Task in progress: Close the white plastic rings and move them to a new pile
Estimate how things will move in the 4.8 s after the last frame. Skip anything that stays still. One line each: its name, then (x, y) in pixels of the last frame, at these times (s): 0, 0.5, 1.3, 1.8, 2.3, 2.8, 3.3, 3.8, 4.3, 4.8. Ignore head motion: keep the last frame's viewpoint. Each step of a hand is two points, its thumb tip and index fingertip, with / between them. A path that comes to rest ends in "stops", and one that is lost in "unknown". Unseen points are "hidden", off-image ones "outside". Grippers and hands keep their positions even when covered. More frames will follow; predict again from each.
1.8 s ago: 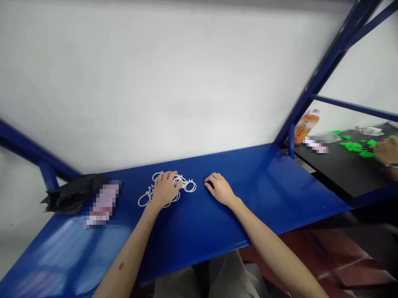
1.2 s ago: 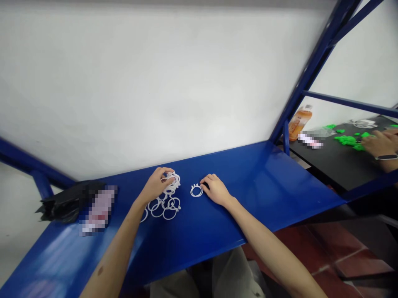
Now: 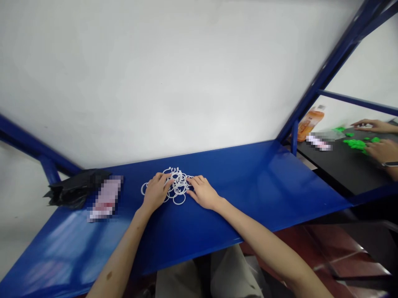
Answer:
white plastic ring: hidden (193, 181) (201, 188) (203, 184) (201, 190) (200, 189) (225, 173) stops
white plastic ring: hidden hidden hidden hidden hidden hidden hidden (192, 191) (199, 186) (194, 192)
left hand: (172, 180)/(171, 176) (173, 180)/(172, 171) (189, 194)/(191, 191) (200, 181)/(202, 183) (199, 189)/(200, 195) (192, 189)/(197, 183) (168, 178)/(173, 174) (194, 189)/(197, 183) (180, 179)/(180, 172) (191, 186)/(192, 179)
right hand: (187, 192)/(185, 180) (188, 186)/(187, 176) (204, 184)/(206, 183) (205, 181)/(205, 182) (202, 187)/(202, 191) (201, 185)/(199, 187) (223, 169)/(222, 168) (198, 187)/(196, 187) (203, 180)/(207, 186) (197, 190)/(197, 192)

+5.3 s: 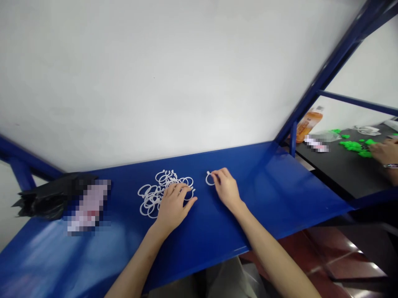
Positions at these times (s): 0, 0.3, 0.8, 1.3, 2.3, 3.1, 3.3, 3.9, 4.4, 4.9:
white plastic ring: (210, 179) (227, 175) stops
white plastic ring: (189, 194) (196, 193) (195, 190) (194, 193) (208, 180) (224, 174) (228, 172) stops
white plastic ring: hidden hidden hidden hidden hidden (196, 191) (194, 189) (194, 192) (193, 196) (205, 187)
white plastic ring: hidden hidden hidden hidden hidden (201, 195) (193, 204) (192, 207) (192, 207) (185, 194)
left hand: (194, 197)/(192, 190) (196, 198)/(196, 200) (189, 190)/(192, 188) (189, 191)/(190, 189) (186, 191)/(188, 183) (192, 197)/(196, 196) (191, 194)/(191, 194) (188, 190)/(190, 186) (188, 194)/(192, 192) (179, 186)/(182, 184)
right hand: (213, 175)/(211, 174) (230, 170)/(230, 169) (196, 192)/(194, 185) (196, 192)/(197, 192) (211, 176)/(208, 176) (211, 177)/(209, 175) (198, 190)/(195, 186) (197, 189)/(196, 189) (195, 196)/(195, 200) (205, 181)/(202, 181)

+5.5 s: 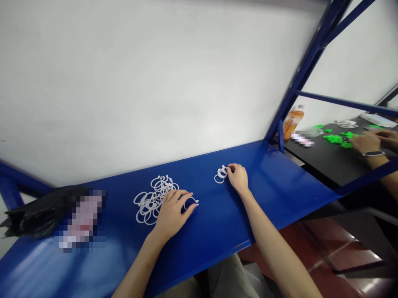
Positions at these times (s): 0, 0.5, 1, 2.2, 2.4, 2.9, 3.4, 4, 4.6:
white plastic ring: (190, 204) (189, 198) (189, 202) (227, 162) (226, 167) stops
white plastic ring: hidden hidden hidden hidden hidden (172, 186) (184, 190) (190, 201) (192, 201)
left hand: (193, 204)/(194, 195) (187, 195)/(187, 196) (186, 197)/(188, 193) (173, 193)/(171, 190) (172, 193)/(172, 192) (168, 186)/(168, 185) (187, 194)/(184, 185) (183, 196)/(189, 197) (184, 197)/(191, 199)
right hand: (229, 167)/(228, 166) (193, 195)/(188, 190) (190, 196)/(190, 201) (228, 161)/(226, 160) (228, 163)/(226, 161) (225, 162)/(223, 160) (191, 190)/(188, 188) (192, 197)/(191, 200) (193, 195)/(193, 201)

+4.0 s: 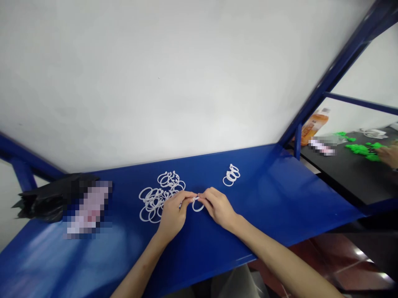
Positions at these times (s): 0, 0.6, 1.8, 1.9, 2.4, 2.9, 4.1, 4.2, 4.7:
white plastic ring: (198, 204) (201, 204) (202, 200) (210, 190) (232, 171) (232, 170) (223, 168) stops
white plastic ring: hidden hidden hidden hidden hidden (189, 189) (200, 214) (199, 213) (196, 208)
left hand: (191, 197)/(196, 198) (191, 198)/(198, 200) (193, 196)/(195, 192) (190, 193)/(189, 186) (185, 195)/(189, 193) (189, 195)/(193, 194) (200, 205)/(200, 204) (198, 204)/(200, 203) (200, 203)/(200, 198)
right hand: (199, 199)/(198, 201) (201, 197)/(200, 202) (203, 194)/(201, 194) (211, 184)/(208, 184) (233, 167)/(233, 167) (235, 167)/(234, 166) (206, 190)/(203, 191) (207, 188)/(205, 189) (208, 187)/(208, 190)

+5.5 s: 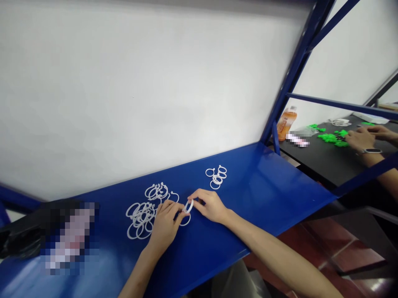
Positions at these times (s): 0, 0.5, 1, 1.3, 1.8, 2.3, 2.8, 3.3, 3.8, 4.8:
white plastic ring: (189, 205) (188, 206) (191, 206) (192, 206) (191, 207) (216, 176) (215, 174) (209, 173) (209, 173) hidden
white plastic ring: (184, 219) (184, 219) (184, 219) (184, 219) (184, 219) (183, 216) (185, 215) (182, 207) (189, 210) (214, 176)
left hand: (184, 210)/(184, 212) (181, 208)/(181, 211) (181, 208)/(185, 204) (182, 208)/(185, 206) (182, 209)/(185, 206) (189, 213)/(185, 199) (190, 217)/(189, 201) (187, 211)/(183, 195) (183, 206)/(186, 205) (179, 206)/(178, 203)
right hand: (192, 201)/(188, 200) (184, 218)/(180, 201) (187, 216)/(187, 201) (188, 215)/(187, 201) (187, 216)/(187, 201) (213, 178)/(212, 169) (216, 175)/(215, 167) (187, 207)/(187, 201) (188, 205)/(187, 206) (215, 173)/(212, 172)

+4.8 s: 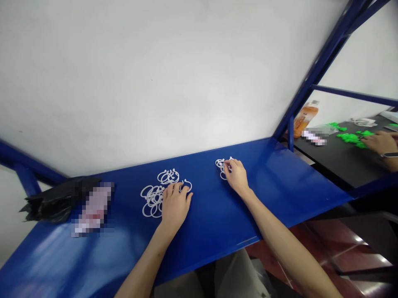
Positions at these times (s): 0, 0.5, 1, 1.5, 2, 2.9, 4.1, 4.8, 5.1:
white plastic ring: (225, 167) (220, 171) (216, 170) (216, 170) hidden hidden hidden hidden hidden
white plastic ring: (187, 186) (192, 189) (196, 190) (200, 200) (211, 177) (232, 165) hidden hidden hidden
white plastic ring: hidden hidden hidden hidden hidden (187, 186) (199, 190) (197, 191) (198, 195)
left hand: (190, 192)/(189, 189) (193, 193)/(191, 185) (200, 195)/(194, 184) (193, 192)/(195, 194) (188, 188)/(187, 181) (191, 191)/(189, 193) (195, 194)/(198, 184) (193, 192)/(193, 186) (194, 194)/(198, 188)
right hand: (226, 164)/(223, 163) (226, 165)/(224, 164) (201, 187)/(201, 185) (200, 193)/(198, 196) (214, 172)/(211, 173) (232, 162)/(231, 158) (200, 189)/(200, 184) (199, 191)/(200, 190) (201, 191)/(200, 193)

